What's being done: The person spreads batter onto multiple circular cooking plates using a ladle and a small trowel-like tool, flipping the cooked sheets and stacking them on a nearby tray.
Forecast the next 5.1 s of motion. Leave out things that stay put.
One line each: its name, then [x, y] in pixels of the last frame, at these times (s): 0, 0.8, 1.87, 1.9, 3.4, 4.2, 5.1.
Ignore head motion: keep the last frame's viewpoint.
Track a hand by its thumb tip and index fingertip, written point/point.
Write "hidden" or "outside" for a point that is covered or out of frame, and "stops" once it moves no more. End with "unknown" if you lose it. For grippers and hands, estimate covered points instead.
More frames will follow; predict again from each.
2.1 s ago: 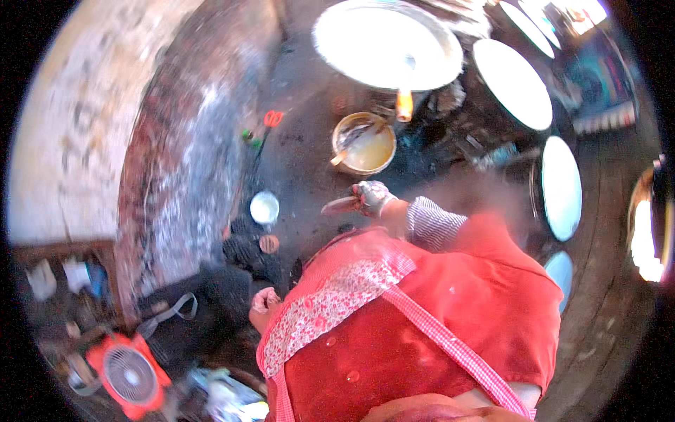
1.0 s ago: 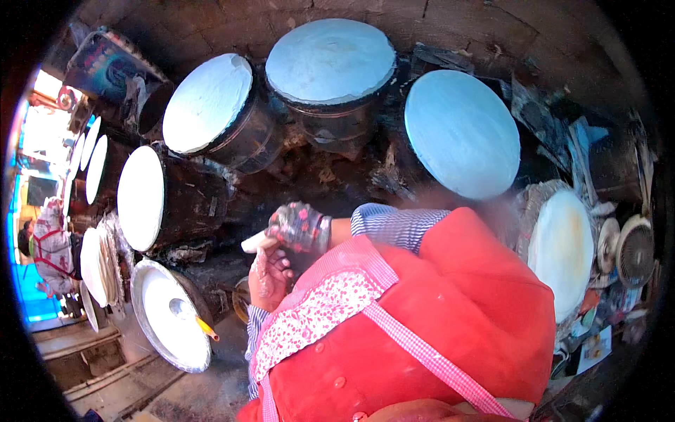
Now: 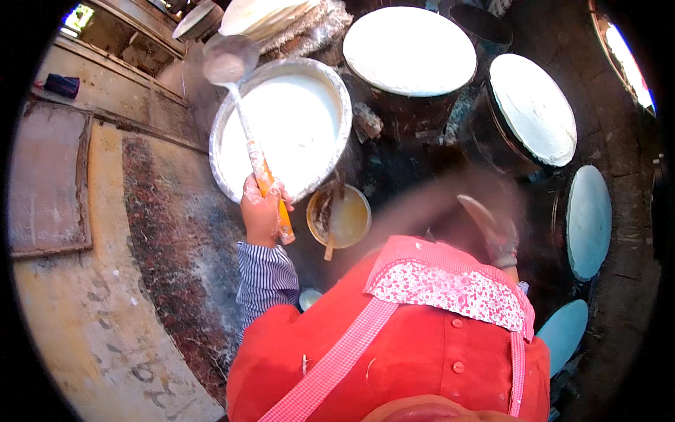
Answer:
metal ladle with orange handle: [251, 142] [541, 179] [575, 218] [575, 219] [582, 198] [565, 141] [552, 126]
half-moon wooden batter spreader: [478, 215] [536, 247] [584, 247] [583, 244] [579, 250] [583, 281] [592, 208]
left hand: [278, 183]/[273, 177] [524, 210]/[527, 200] [557, 233]/[567, 218] [557, 233]/[567, 218] [558, 217]/[572, 201] [558, 182]/[559, 167] [556, 169]/[551, 153]
right hand: [489, 228]/[492, 216] [540, 259]/[544, 255] [591, 249]/[587, 255] [591, 247]/[587, 254] [584, 252]/[582, 262] [586, 282]/[587, 288] [594, 216]/[596, 213]

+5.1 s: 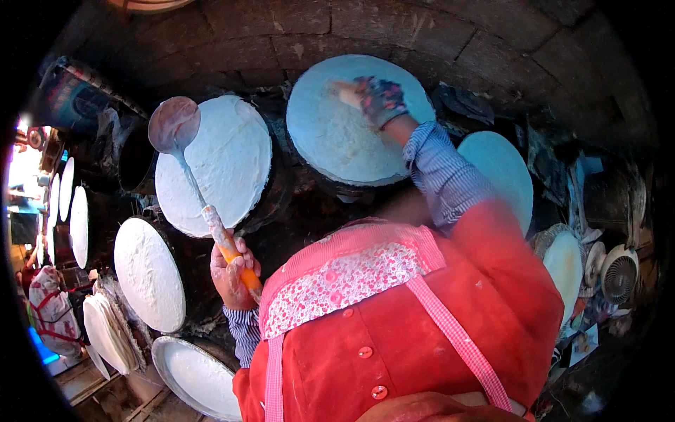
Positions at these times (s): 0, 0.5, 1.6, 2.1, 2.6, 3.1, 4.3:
metal ladle with orange handle: [204, 203] [198, 215] [193, 227] [199, 225] [223, 218] [249, 215] [179, 192]
half-moon wooden batter spreader: [349, 94] [385, 101] [347, 74] [330, 75] [342, 95] [388, 110] [349, 73]
left hand: [240, 256]/[230, 230] [236, 262]/[226, 239] [238, 273]/[223, 253] [240, 270]/[226, 249] [264, 266]/[248, 244] [288, 268]/[271, 243] [200, 233]/[196, 214]
right hand: [360, 95]/[360, 86] [385, 106]/[389, 98] [349, 68]/[357, 63] [345, 68]/[339, 61] [366, 88]/[352, 83] [411, 108]/[400, 104] [346, 66]/[352, 60]

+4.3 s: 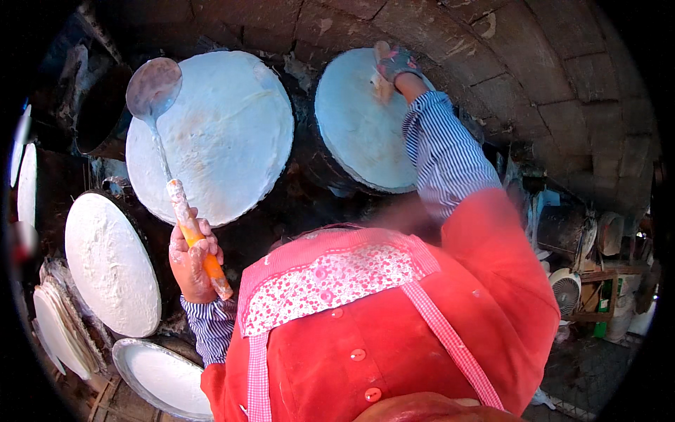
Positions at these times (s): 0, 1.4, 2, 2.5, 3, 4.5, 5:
metal ladle with orange handle: [172, 179] [208, 240] [226, 266] [221, 264] [222, 270] [251, 314] [278, 276]
half-moon wooden batter spreader: [382, 72] [332, 126] [352, 127] [374, 145] [353, 91] [317, 275] [280, 295]
left hand: [205, 240]/[192, 209] [263, 296]/[235, 262] [283, 313]/[253, 283] [276, 310]/[246, 279] [280, 314]/[249, 283] [283, 344]/[276, 320] [265, 316]/[276, 302]
right hand: [383, 64]/[388, 58] [360, 134]/[346, 124] [371, 122]/[364, 113] [398, 138]/[386, 132] [364, 88]/[366, 79] [354, 276]/[346, 263] [367, 310]/[365, 296]

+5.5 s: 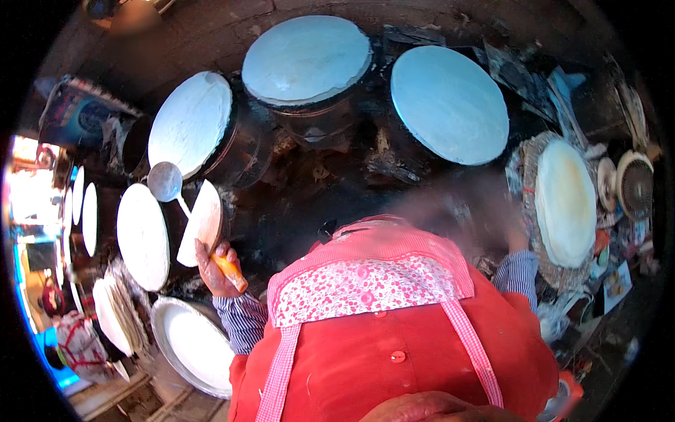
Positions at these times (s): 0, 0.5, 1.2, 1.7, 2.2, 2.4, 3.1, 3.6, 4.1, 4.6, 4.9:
metal ladle with orange handle: [190, 215] [197, 221] [191, 287] [156, 295] [147, 302] [151, 304] [145, 307] [138, 249] [176, 139] [159, 92] [139, 70]
half-moon wooden batter spreader: [201, 224] [211, 228] [208, 289] [170, 296] [160, 302] [164, 304] [157, 306] [154, 252] [190, 144] [176, 97] [153, 75]
metal trowel-like scraper: [457, 142] [371, 96] [319, 78] [197, 168] [150, 191] [138, 204] [117, 151] hidden hidden hidden outside
round thin white pancake sheet: [190, 124] [190, 124] [190, 124] [190, 124] [190, 124] [190, 124] [164, 130] [196, 50] [316, 5] [363, 14] outside
left hand: [195, 240]/[212, 230] [205, 247]/[218, 231] [211, 308]/[220, 290] [172, 311]/[178, 296] [161, 316]/[165, 302] [167, 319]/[173, 305] [157, 318]/[164, 306] [157, 262]/[166, 258] [190, 146]/[200, 153] [174, 99]/[185, 107] [148, 76]/[160, 82]
right hand: [510, 216]/[513, 215] [387, 134]/[383, 113] [360, 96]/[348, 85] [254, 159]/[246, 151] [186, 181]/[186, 172] [180, 191]/[176, 177] [161, 112]/[164, 109] outside outside [414, 29]/[418, 32] [396, 23]/[397, 27]

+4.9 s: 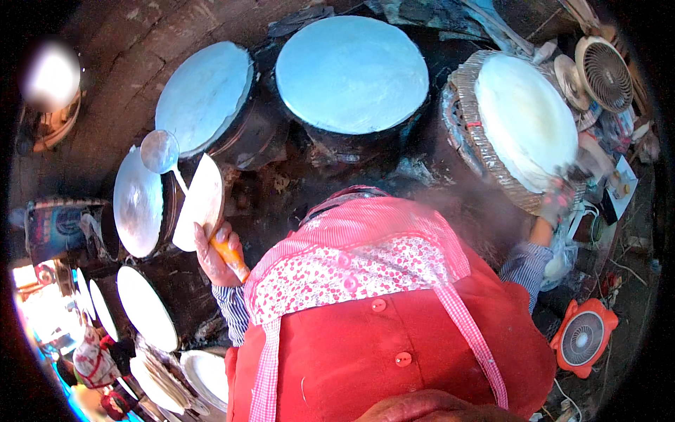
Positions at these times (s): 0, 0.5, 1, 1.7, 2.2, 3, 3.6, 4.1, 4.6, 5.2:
metal ladle with orange handle: [186, 191] [205, 206] [203, 226] [214, 302] [242, 323] [250, 331] [249, 330] [198, 284] [209, 216] [227, 221]
half-moon wooden batter spreader: [199, 204] [218, 214] [215, 231] [221, 296] [249, 315] [257, 321] [257, 323] [208, 284] [216, 223] [239, 223]
metal trowel-like scraper: [575, 174] [399, 140] [359, 93] [250, 211] [240, 224] [235, 244] [228, 261] [329, 103] [491, 88] [503, 87]
left hand: [192, 227]/[208, 207] [213, 229]/[225, 220] [213, 242]/[224, 234] [224, 304]/[227, 293] [252, 323]/[254, 311] [260, 326]/[261, 315] [258, 327]/[261, 317] [212, 292]/[222, 285] [217, 238]/[227, 229] [238, 237]/[247, 225]
right hand: [548, 170]/[547, 168] [388, 170]/[396, 165] [328, 115]/[335, 123] [232, 217]/[234, 212] [226, 238]/[230, 230] [228, 248]/[228, 245] [222, 263]/[225, 260] [325, 122]/[327, 114] [470, 108]/[480, 99] [486, 119]/[489, 106]

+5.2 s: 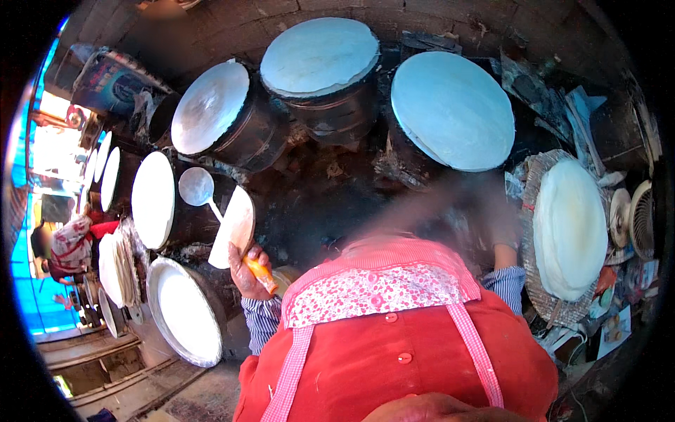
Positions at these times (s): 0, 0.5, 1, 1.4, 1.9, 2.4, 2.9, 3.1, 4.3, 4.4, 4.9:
metal ladle with orange handle: [220, 219] [224, 220] [216, 233] [185, 233] [168, 206] [171, 212] [174, 194] [203, 135] [408, 223] [405, 290] [395, 415]
half-moon wooden batter spreader: [233, 228] [235, 233] [229, 241] [198, 238] [179, 210] [183, 216] [187, 200] [223, 144] [442, 221] [430, 280] [358, 307]
metal trowel-like scraper: [514, 190] [509, 190] hidden hidden hidden hidden hidden [546, 52] hidden hidden hidden
round thin white pancake sheet: [320, 57] [320, 57] [320, 57] [322, 57] [314, 45] [317, 18] outside outside hidden hidden hidden
left hand: [227, 244]/[242, 233] [229, 244]/[248, 240] [222, 256]/[237, 245] [197, 251]/[208, 243] [176, 225]/[187, 223] [181, 230]/[192, 223] [182, 219]/[199, 214] [214, 155]/[244, 158] [453, 237]/[441, 214] [438, 284]/[437, 252] [420, 396]/[414, 392]
right hand: [497, 220]/[504, 210] [505, 225]/[512, 219] [378, 128]/[378, 115] [317, 92]/[314, 83] [320, 61]/[320, 57] [321, 2]/outside unknown

